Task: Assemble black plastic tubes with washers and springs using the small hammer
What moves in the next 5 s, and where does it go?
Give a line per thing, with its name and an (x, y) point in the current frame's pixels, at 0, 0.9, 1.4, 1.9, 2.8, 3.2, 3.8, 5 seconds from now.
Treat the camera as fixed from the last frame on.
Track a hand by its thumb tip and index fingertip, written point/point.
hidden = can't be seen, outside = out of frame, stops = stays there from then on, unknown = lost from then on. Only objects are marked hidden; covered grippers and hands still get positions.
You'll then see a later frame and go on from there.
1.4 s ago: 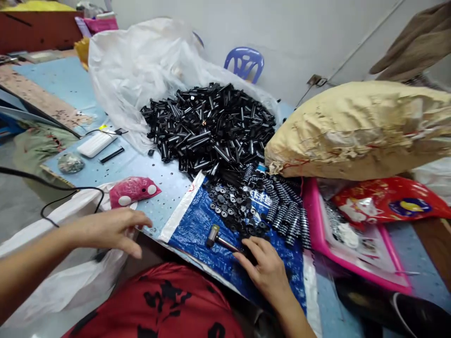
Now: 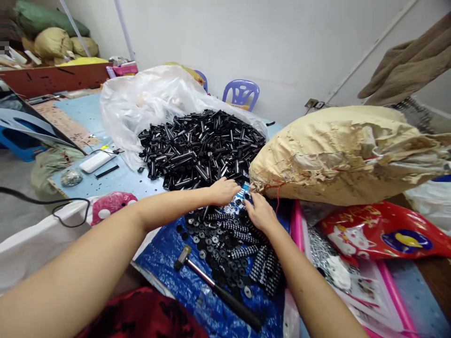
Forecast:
left hand: (235, 198)/(235, 196) (221, 179)/(220, 179) (216, 213)/(222, 214) outside/(198, 313) (193, 137)/(187, 134) (196, 140)/(189, 143) (184, 138)/(180, 141) (168, 229)/(160, 228)
right hand: (244, 201)/(249, 194) (216, 193)/(220, 190) (240, 252)/(219, 241) (174, 308)/(164, 271) (236, 209)/(241, 205) (229, 157)/(240, 154) (214, 156)/(223, 150) (227, 222)/(226, 220)

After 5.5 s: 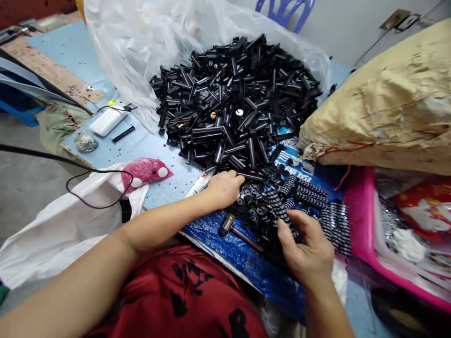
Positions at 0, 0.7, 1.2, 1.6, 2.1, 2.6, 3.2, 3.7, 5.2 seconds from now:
small hammer: (259, 249) (259, 249) (259, 249) (259, 249) (259, 249) (251, 247) (206, 251) (240, 251) (237, 249)
black plastic tube: (248, 177) (213, 218) (226, 231) (225, 230) (215, 239) (200, 211) (203, 211) (120, 218) hidden
black-and-white patterned spring: (285, 221) (258, 248) (242, 233) (226, 244) (219, 245) (199, 214) (202, 213) (120, 220) hidden
left hand: (236, 185)/(236, 186) (221, 226)/(212, 231) (243, 251)/(236, 245) (230, 222)/(224, 238) (228, 235)/(227, 238) (201, 220)/(196, 212) (204, 224)/(195, 212) (156, 219)/(151, 211) (234, 216)/(227, 227)
right hand: (278, 221)/(287, 207) (278, 232)/(253, 220) (218, 261)/(265, 232) (212, 257)/(246, 240) (207, 256)/(234, 229) (256, 251)/(263, 244) (217, 251)/(216, 237) (246, 256)/(249, 248) (239, 236)/(245, 230)

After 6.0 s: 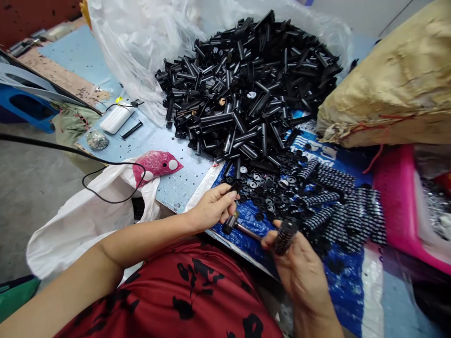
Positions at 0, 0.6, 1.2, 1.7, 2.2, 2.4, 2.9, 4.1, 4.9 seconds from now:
small hammer: (258, 238) (258, 238) (258, 238) (258, 238) (258, 238) (258, 238) (267, 240) (269, 243) (275, 248)
black plastic tube: (233, 190) (244, 206) (253, 220) (254, 221) (245, 221) (242, 225) (211, 206) hidden hidden
black-and-white patterned spring: (285, 237) (294, 237) (264, 226) (256, 240) (249, 228) (246, 231) (209, 209) hidden hidden
left hand: (240, 191)/(238, 199) (251, 211)/(244, 219) (268, 236)/(263, 234) (272, 228)/(264, 229) (261, 214)/(254, 222) (257, 217)/(254, 224) (216, 215)/(211, 207) (200, 188)/(204, 183) (196, 202)/(200, 204)
right hand: (290, 241)/(274, 223) (323, 221)/(288, 207) (243, 243)/(291, 213) (241, 247)/(281, 217) (231, 241)/(271, 216) (229, 243)/(266, 216) (270, 252)/(272, 240) (278, 239)/(282, 229) (317, 220)/(311, 200)

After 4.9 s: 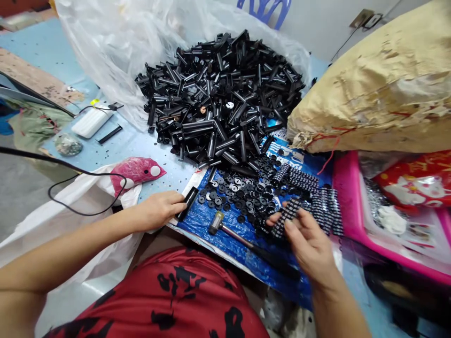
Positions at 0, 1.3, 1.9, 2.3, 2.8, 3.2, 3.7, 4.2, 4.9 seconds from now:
small hammer: (254, 249) (254, 249) (254, 249) (254, 249) (243, 245) (220, 260) (234, 233) (215, 236) (242, 245)
black plastic tube: (187, 204) (219, 187) (227, 221) (218, 231) (188, 213) (192, 205) (191, 205) (189, 211) hidden
black-and-white patterned spring: (285, 218) (249, 234) (230, 232) (220, 240) (186, 217) (190, 208) (189, 208) (187, 214) hidden
left hand: (179, 209)/(184, 211) (222, 194)/(225, 195) (232, 217)/(232, 225) (231, 229)/(230, 227) (191, 220)/(189, 213) (196, 216)/(187, 211) (197, 215)/(186, 211) (196, 217)/(188, 208) unknown
right hand: (287, 220)/(283, 202) (266, 211)/(247, 209) (217, 250)/(251, 220) (208, 249)/(236, 225) (250, 251)/(254, 244) (221, 256)/(225, 244) (238, 244)/(236, 227) (217, 243)/(213, 229) (242, 248)/(245, 239)

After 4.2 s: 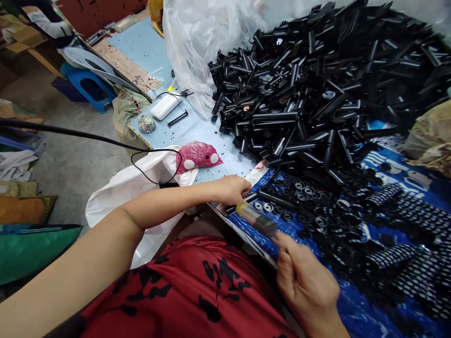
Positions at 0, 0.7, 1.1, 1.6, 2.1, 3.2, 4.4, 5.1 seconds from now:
small hammer: (276, 239) (320, 265) (392, 315) stops
black plastic tube: (276, 201) (276, 201) (279, 187) (276, 192) (245, 195) (305, 215) (282, 219) (280, 221)
black-and-white patterned spring: hidden hidden (389, 247) (366, 273) (325, 257) (339, 246) (291, 230) (291, 228)
right hand: (276, 248)/(274, 231) (301, 264)/(308, 256) (397, 268)/(385, 249) (419, 272)/(365, 243) (351, 236)/(305, 225) (387, 235)/(334, 221) (280, 240)/(298, 211) (279, 243)/(304, 214)

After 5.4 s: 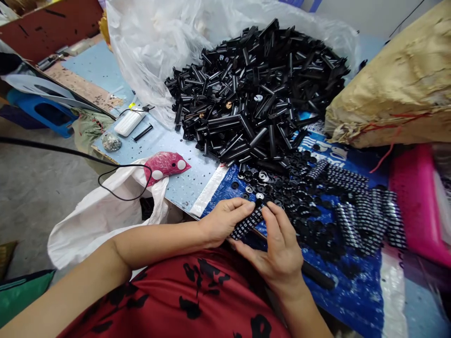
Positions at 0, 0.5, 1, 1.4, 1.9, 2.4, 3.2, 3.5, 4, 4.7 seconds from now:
small hammer: (307, 269) (307, 269) (264, 239) (252, 214) (226, 236) (270, 237) (283, 249) stops
black plastic tube: (247, 215) (241, 221) (233, 200) (227, 200) (229, 195) hidden hidden hidden hidden hidden
black-and-white patterned spring: (247, 223) (244, 228) (233, 203) (227, 202) (230, 198) hidden hidden hidden hidden hidden
black plastic tube: hidden hidden hidden hidden hidden hidden (290, 151) (262, 193) (281, 217) (270, 222)
black-and-white patterned spring: hidden hidden hidden hidden hidden (352, 224) (344, 246) (309, 237) (309, 221) (275, 230)
left hand: (258, 204)/(255, 213) (256, 216)/(249, 215) (239, 209)/(235, 203) (231, 212)/(224, 202) (226, 206)/(223, 199) (227, 193)/(225, 187) (278, 170)/(277, 167) (275, 199)/(263, 202) (306, 239)/(292, 233) (295, 213)/(279, 225)
right hand: (235, 239)/(270, 210) (234, 238)/(259, 213) (254, 243)/(267, 227) (260, 224)/(262, 214) (234, 240)/(232, 228) (275, 236)/(280, 227) (371, 243)/(332, 224) (331, 218)/(298, 214) (309, 234)/(310, 203) (251, 242)/(304, 222)

